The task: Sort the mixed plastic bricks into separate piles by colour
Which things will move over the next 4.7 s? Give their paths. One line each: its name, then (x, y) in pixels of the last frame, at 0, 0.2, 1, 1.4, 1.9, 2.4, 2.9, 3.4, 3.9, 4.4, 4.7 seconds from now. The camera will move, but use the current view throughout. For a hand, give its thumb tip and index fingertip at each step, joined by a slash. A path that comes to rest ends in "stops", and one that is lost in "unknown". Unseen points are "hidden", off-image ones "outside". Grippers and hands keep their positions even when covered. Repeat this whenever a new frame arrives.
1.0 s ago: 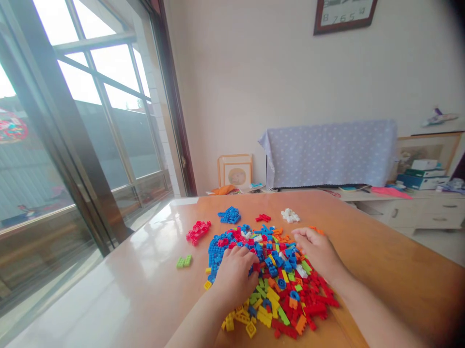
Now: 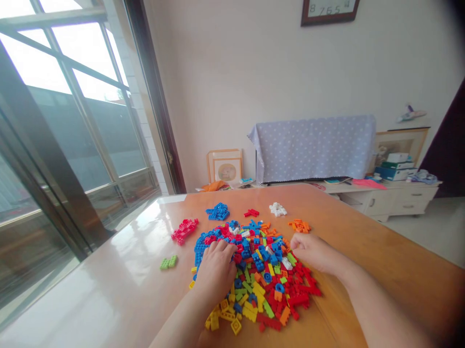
lime green brick: (291, 259) (291, 259) (291, 259) (291, 255) (294, 256) (292, 256) (292, 258) (292, 260) (286, 245) (257, 255) (254, 259)
left hand: (232, 263)/(239, 253) (232, 262)/(240, 256) (236, 263)/(242, 262) (236, 262)/(243, 261) (237, 260)/(242, 261) (239, 259)/(243, 262) (239, 261)/(243, 263) (241, 262)/(246, 266) (243, 262)/(248, 264) (260, 266)/(257, 266) (254, 266)/(250, 265)
right hand: (296, 253)/(295, 253) (296, 262)/(295, 261) (299, 258)/(300, 258) (294, 263)/(295, 256) (296, 262)/(297, 257) (297, 263)/(294, 255) (295, 261)/(296, 259) (297, 264)/(296, 259) (287, 249)/(288, 250) (261, 252)/(260, 253) (257, 257)/(258, 262)

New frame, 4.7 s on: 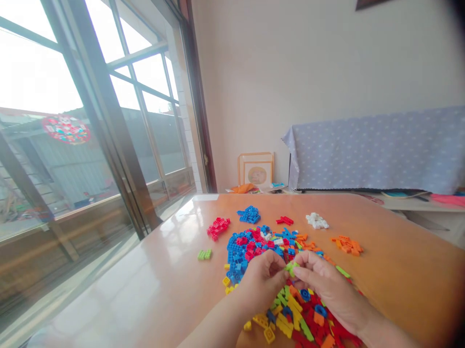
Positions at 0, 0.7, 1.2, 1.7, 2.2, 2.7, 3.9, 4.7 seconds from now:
lime green brick: (291, 269) hidden hidden (214, 251) stops
lime green brick: (295, 264) (293, 267) (294, 264) (288, 272) hidden hidden (206, 254) hidden
left hand: (290, 275)/(285, 274) (216, 248)/(219, 247) (232, 242)/(235, 238) (283, 280)/(288, 276) (252, 249)/(256, 248) (208, 258)/(213, 257) (207, 258)/(204, 248) (216, 255)/(221, 249)
right hand: (294, 267)/(295, 273) (297, 265)/(298, 270) (299, 267)/(299, 270) (292, 272)/(294, 277) (296, 270)/(297, 275) (301, 264)/(301, 272) (300, 265)/(301, 275) (307, 259)/(307, 268)

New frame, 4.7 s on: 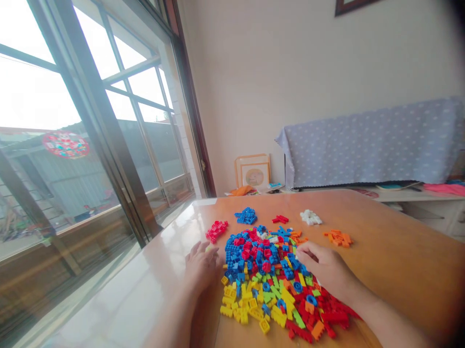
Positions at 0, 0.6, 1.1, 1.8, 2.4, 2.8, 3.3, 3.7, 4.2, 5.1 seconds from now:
left hand: (215, 257)/(219, 250) (234, 239)/(235, 234) (253, 248)/(256, 245) (265, 260)/(270, 257) (268, 271)/(271, 262) (261, 268)/(268, 263) (261, 264)/(268, 268) (266, 259)/(269, 264) (271, 255)/(274, 258) (261, 258)/(270, 258)
right hand: (298, 253)/(299, 262) (323, 243)/(318, 241) (309, 269)/(300, 263) (309, 248)/(302, 246) (301, 260)/(297, 262) (311, 252)/(303, 251) (327, 236)/(322, 229) (359, 225)/(361, 219) (324, 252)/(325, 255) (312, 253)/(305, 246)

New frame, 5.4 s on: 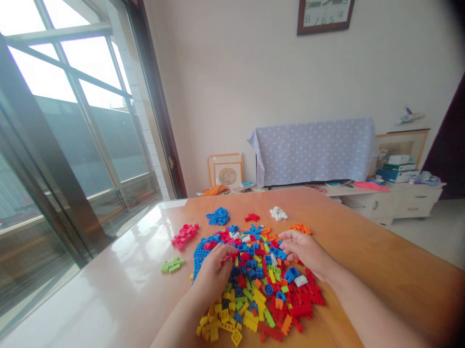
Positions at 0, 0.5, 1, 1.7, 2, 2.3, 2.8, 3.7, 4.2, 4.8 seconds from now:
left hand: (230, 257)/(238, 256) (220, 249)/(225, 245) (225, 261)/(223, 261) (222, 253)/(230, 249) (220, 254)/(227, 250) (233, 260)/(238, 257) stops
right hand: (283, 245)/(280, 239) (278, 244)/(273, 240) (278, 242)/(275, 242) (281, 237)/(279, 241) (291, 231)/(288, 230) (312, 221)/(311, 218) (320, 210)/(324, 202) (301, 228)/(300, 232) (299, 230)/(296, 233) (300, 235)/(295, 232)

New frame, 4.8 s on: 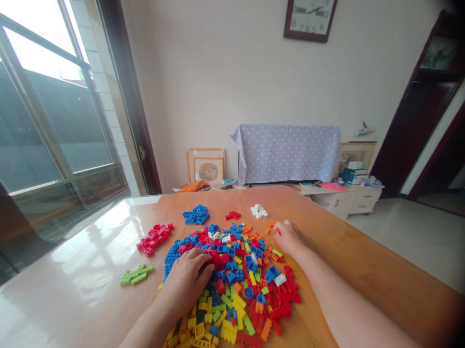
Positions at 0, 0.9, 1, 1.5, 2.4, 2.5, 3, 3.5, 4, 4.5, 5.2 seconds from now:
right hand: (280, 234)/(275, 231) (270, 235)/(270, 240) (271, 231)/(273, 238) (292, 224)/(289, 223) (283, 229)/(276, 224) (284, 228)/(278, 221) (274, 234)/(273, 235) (271, 234)/(271, 238) (271, 238)/(269, 237) (270, 243)/(270, 243) (261, 254)/(263, 250)

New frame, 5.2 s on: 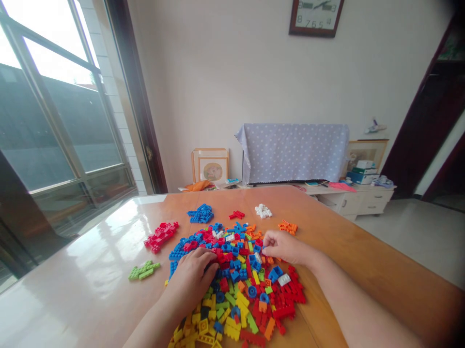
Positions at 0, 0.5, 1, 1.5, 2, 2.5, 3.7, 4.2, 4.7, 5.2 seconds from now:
small red brick: hidden hidden hidden hidden (249, 264) (242, 257) (243, 215) (238, 214) stops
left hand: (217, 262)/(221, 263) (219, 262)/(223, 259) (223, 271)/(228, 263) (223, 274)/(229, 263) (225, 275)/(230, 265) (237, 279)/(239, 271) (212, 257)/(215, 259) (212, 257)/(213, 260) stops
right hand: (265, 253)/(267, 250) (269, 254)/(268, 247) (262, 255)/(262, 255) (250, 277)/(247, 260) (254, 276)/(250, 262) (244, 262)/(246, 259) (250, 214)/(249, 217) (241, 211)/(242, 214) (242, 215)/(243, 217) (237, 215)/(239, 212)

